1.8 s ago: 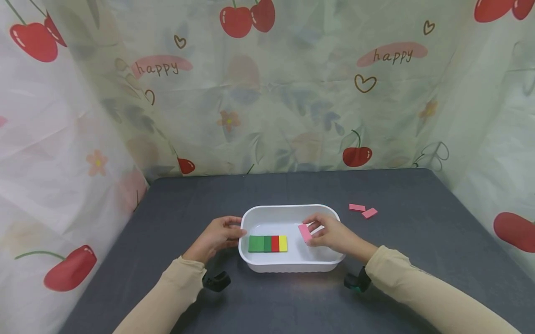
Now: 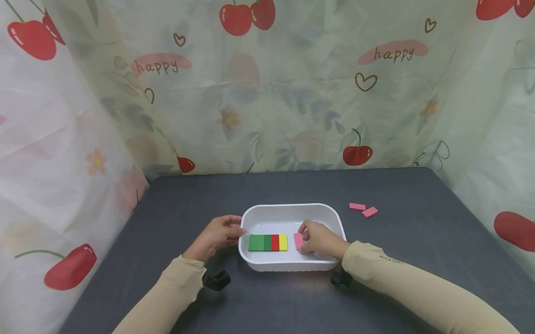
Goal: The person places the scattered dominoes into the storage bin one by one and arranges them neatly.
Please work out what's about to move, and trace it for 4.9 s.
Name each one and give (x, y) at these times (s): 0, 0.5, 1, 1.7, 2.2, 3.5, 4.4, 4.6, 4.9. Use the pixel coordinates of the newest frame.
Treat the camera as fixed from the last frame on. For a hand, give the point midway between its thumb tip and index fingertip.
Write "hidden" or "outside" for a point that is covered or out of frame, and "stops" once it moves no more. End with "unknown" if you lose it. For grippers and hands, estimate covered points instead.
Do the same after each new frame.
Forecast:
right hand: (298, 240) (297, 240) (301, 238) (298, 241) (294, 242) (296, 227) (359, 184) (365, 192) (370, 207)

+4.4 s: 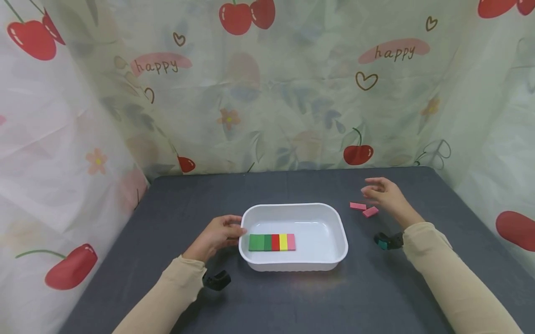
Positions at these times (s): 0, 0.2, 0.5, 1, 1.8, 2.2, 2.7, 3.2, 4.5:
pink domino: (370, 212) (370, 212) (370, 212) (371, 212) (372, 211) (370, 199) (348, 196) (320, 214) (303, 240)
right hand: (360, 184) (366, 192) (371, 207) (368, 212) (370, 213) (367, 199) (345, 193) (317, 212) (300, 237)

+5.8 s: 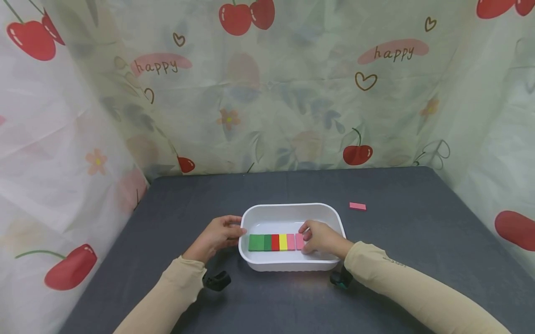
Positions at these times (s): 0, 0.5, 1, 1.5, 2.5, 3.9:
right hand: (299, 240) (299, 240) (298, 240) (301, 226) (358, 186) (356, 207)

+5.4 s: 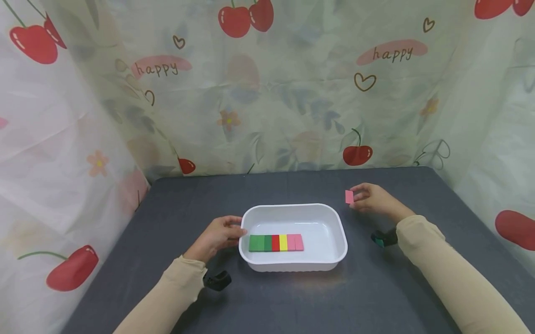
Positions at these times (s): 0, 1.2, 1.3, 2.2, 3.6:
pink domino: (349, 197) (308, 231) (307, 232) (307, 239) (306, 241)
right hand: (346, 197) (306, 229) (306, 231) (308, 237) (307, 239)

